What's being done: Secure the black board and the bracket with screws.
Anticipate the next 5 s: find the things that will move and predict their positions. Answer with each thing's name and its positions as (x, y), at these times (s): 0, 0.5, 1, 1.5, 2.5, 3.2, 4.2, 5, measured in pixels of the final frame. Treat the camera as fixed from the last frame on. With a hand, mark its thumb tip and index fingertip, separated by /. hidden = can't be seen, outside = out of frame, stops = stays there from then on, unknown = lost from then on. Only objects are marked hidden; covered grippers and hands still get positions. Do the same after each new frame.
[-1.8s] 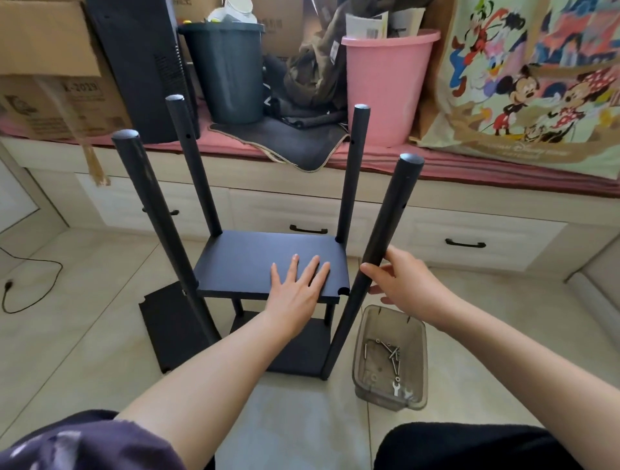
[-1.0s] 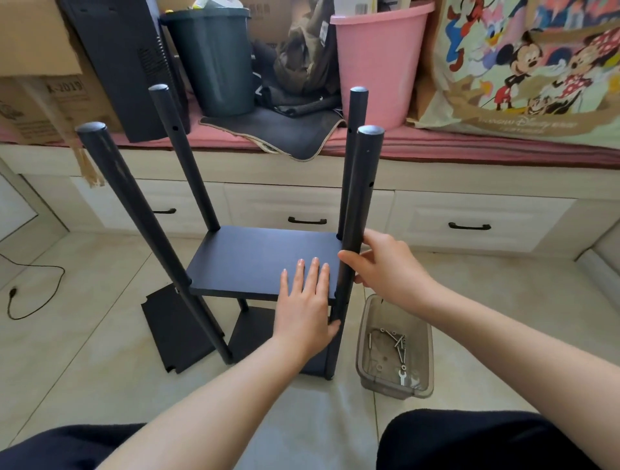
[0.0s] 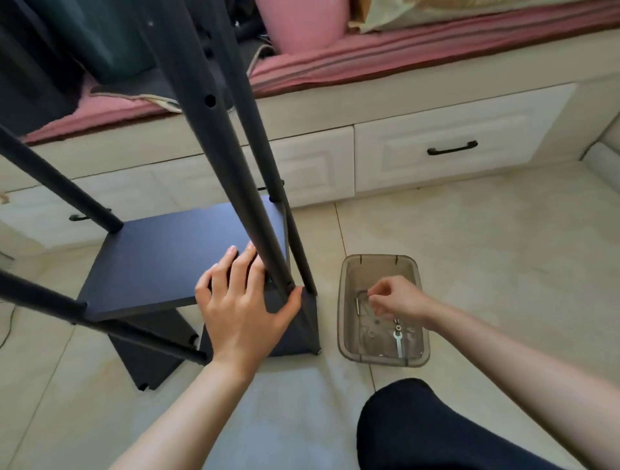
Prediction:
black shelf rack with four poles: (184, 257) (198, 254) (200, 253) (189, 255) (170, 264) (173, 264) (179, 262) (181, 262)
silver screw: hidden hidden hidden (355, 309) (304, 292) (301, 290) (294, 295) (296, 292)
left hand: (291, 278)/(261, 255) (291, 281)/(258, 262) (292, 280)/(260, 261) (293, 282)/(265, 261) (263, 312)/(260, 284) (254, 283)/(255, 289) (270, 280)/(279, 286) (272, 277)/(282, 284)
right hand: (371, 299)/(369, 298) (357, 303)/(357, 301) (367, 306)/(361, 302) (361, 308)/(358, 309) (307, 311)/(319, 296) (301, 313)/(309, 298) (285, 314)/(299, 296) (293, 302)/(300, 293)

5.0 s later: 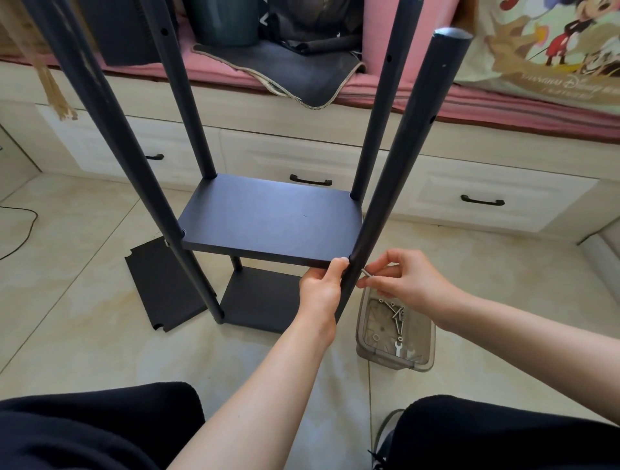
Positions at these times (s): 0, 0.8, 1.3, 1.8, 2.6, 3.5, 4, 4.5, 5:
left hand: (345, 256)/(352, 264) (345, 255)/(352, 264) (347, 256)/(354, 265) (346, 257)/(352, 263) (346, 256)/(351, 263) (338, 245)/(353, 247) (341, 246)/(354, 251) (340, 248)/(353, 257) (342, 252)/(350, 262)
right hand: (361, 281)/(368, 275) (356, 282)/(367, 275) (357, 282)/(366, 274) (359, 279)/(371, 279) (360, 274)/(368, 276) (361, 276)/(371, 273) (363, 272)/(371, 271) (363, 274)/(371, 270) (362, 274)/(363, 236)

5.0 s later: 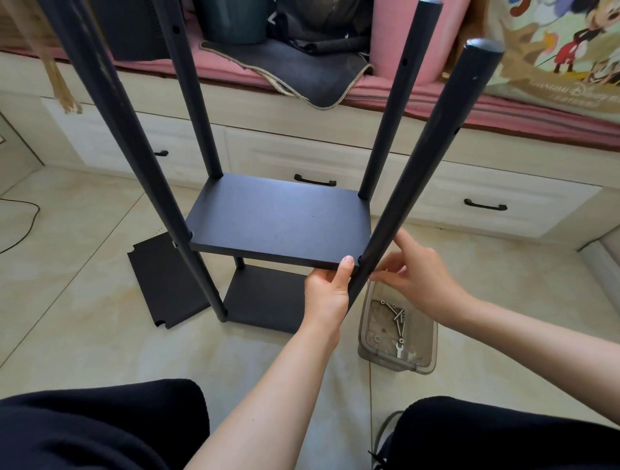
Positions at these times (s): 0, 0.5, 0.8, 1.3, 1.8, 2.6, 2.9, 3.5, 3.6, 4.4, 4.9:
black shelf rack with four poles: (280, 220) (278, 221) (279, 222) (274, 220) (276, 219) (276, 219) (268, 218) (291, 221) (294, 221) (313, 220) (296, 221)
left hand: (348, 254)/(356, 265) (345, 257)/(352, 268) (346, 255)/(351, 282) (358, 287)/(346, 229) (366, 276)/(340, 233) (363, 269)/(339, 236) (359, 269)/(334, 234) (357, 263)/(334, 248) (358, 263)/(336, 247) (362, 262)/(346, 240) (360, 263)/(339, 247)
right hand: (368, 277)/(370, 239) (362, 278)/(363, 249) (359, 277)/(354, 241) (361, 275)/(351, 245) (364, 271)/(354, 246) (357, 245)/(360, 235) (379, 252)/(373, 243) (396, 322)/(394, 322) (390, 322)/(389, 323) (389, 315)/(380, 307) (389, 313)/(382, 307)

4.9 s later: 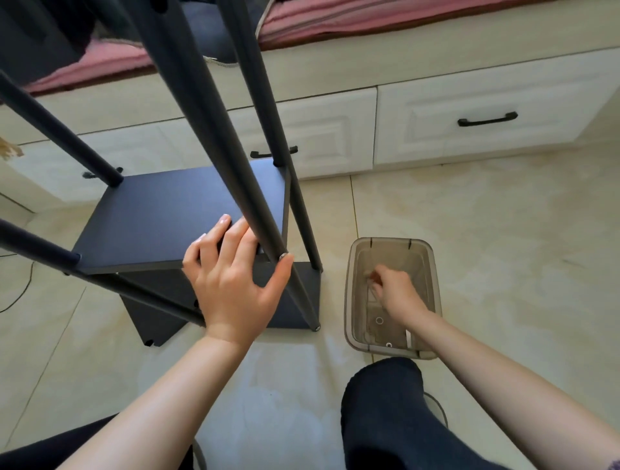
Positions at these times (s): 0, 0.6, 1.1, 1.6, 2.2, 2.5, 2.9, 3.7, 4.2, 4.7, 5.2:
black shelf rack with four poles: (182, 217) (160, 219) (178, 214) (167, 215) (164, 198) (103, 216) (19, 240) outside (48, 301) (40, 321) (30, 326)
silver screw: (284, 256) hidden hidden hidden hidden hidden hidden hidden hidden (39, 359) (28, 366)
left hand: (282, 246)/(262, 230) (293, 248)/(264, 231) (290, 242)/(267, 181) (278, 244)/(263, 188) (270, 196)/(243, 145) (184, 199)/(171, 145) (33, 214)/(52, 166) outside (49, 327)/(53, 302) (28, 362)/(67, 357) (36, 364)/outside
right hand: (377, 282)/(370, 277) (299, 248)/(298, 248) (292, 247)/(285, 252) (290, 246)/(281, 256) (287, 208)/(280, 216) (239, 198)/(239, 213) (135, 202)/(146, 220) (34, 246)/(55, 255) (85, 273)/(99, 279) (82, 298)/(98, 302) (78, 307)/(96, 312)

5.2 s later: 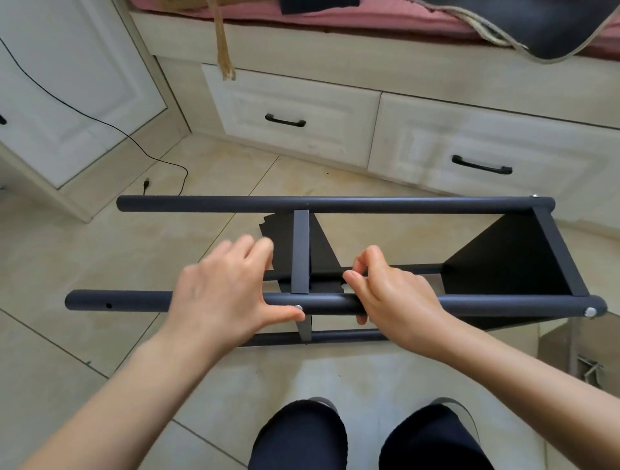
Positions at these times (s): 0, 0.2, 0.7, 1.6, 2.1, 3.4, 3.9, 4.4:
black shelf rack with four poles: (302, 266) (305, 268) (304, 284) (306, 300) (305, 300) (305, 300) (305, 298) (304, 295)
silver screw: (298, 308) (298, 310) (292, 345) (298, 376) (297, 375) (298, 376) (296, 373) (297, 368)
left hand: (310, 311)/(264, 273) (304, 313)/(315, 237) (305, 346)/(306, 289) (309, 377)/(310, 320) (309, 375)/(310, 319) (311, 379)/(311, 320) (309, 375)/(310, 318) (311, 369)/(310, 315)
right hand: (347, 266)/(357, 278) (341, 276)/(355, 287) (337, 307)/(338, 306) (300, 342)/(299, 340) (302, 343)/(307, 343) (298, 345)/(307, 351) (299, 340)/(306, 345) (301, 337)/(307, 340)

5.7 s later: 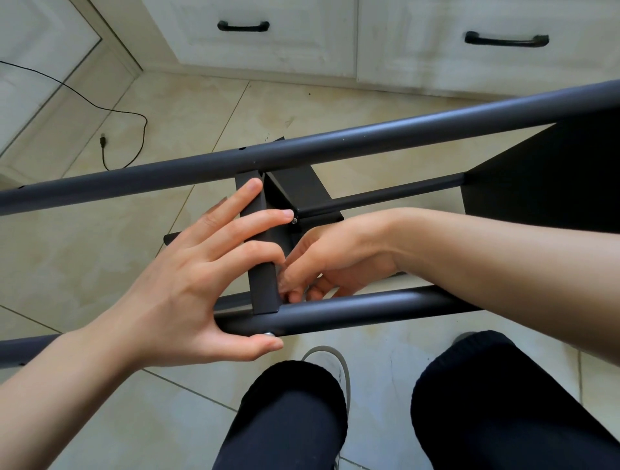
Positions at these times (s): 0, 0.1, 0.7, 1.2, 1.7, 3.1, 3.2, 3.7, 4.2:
black shelf rack with four poles: (269, 240) (269, 240) (269, 241) (269, 238) (268, 238) (273, 237) (275, 240) (276, 251) (273, 250)
silver screw: (268, 334) (268, 335) (268, 335) (269, 332) (268, 331) (274, 313) stops
left hand: (286, 337)/(285, 265) (286, 336)/(284, 264) (285, 337)/(281, 267) (284, 331)/(278, 261) (284, 329)/(279, 259) (289, 317)/(278, 226) (264, 342)/(241, 267) (200, 333)/(216, 328) (206, 323)/(185, 304)
right hand: (276, 293)/(282, 301) (278, 294)/(283, 301) (274, 296)/(277, 301) (279, 295)/(282, 299) (275, 292)/(278, 300) (346, 302)/(322, 277) (351, 308)/(326, 285) (349, 319)/(327, 294) (356, 309)/(321, 292)

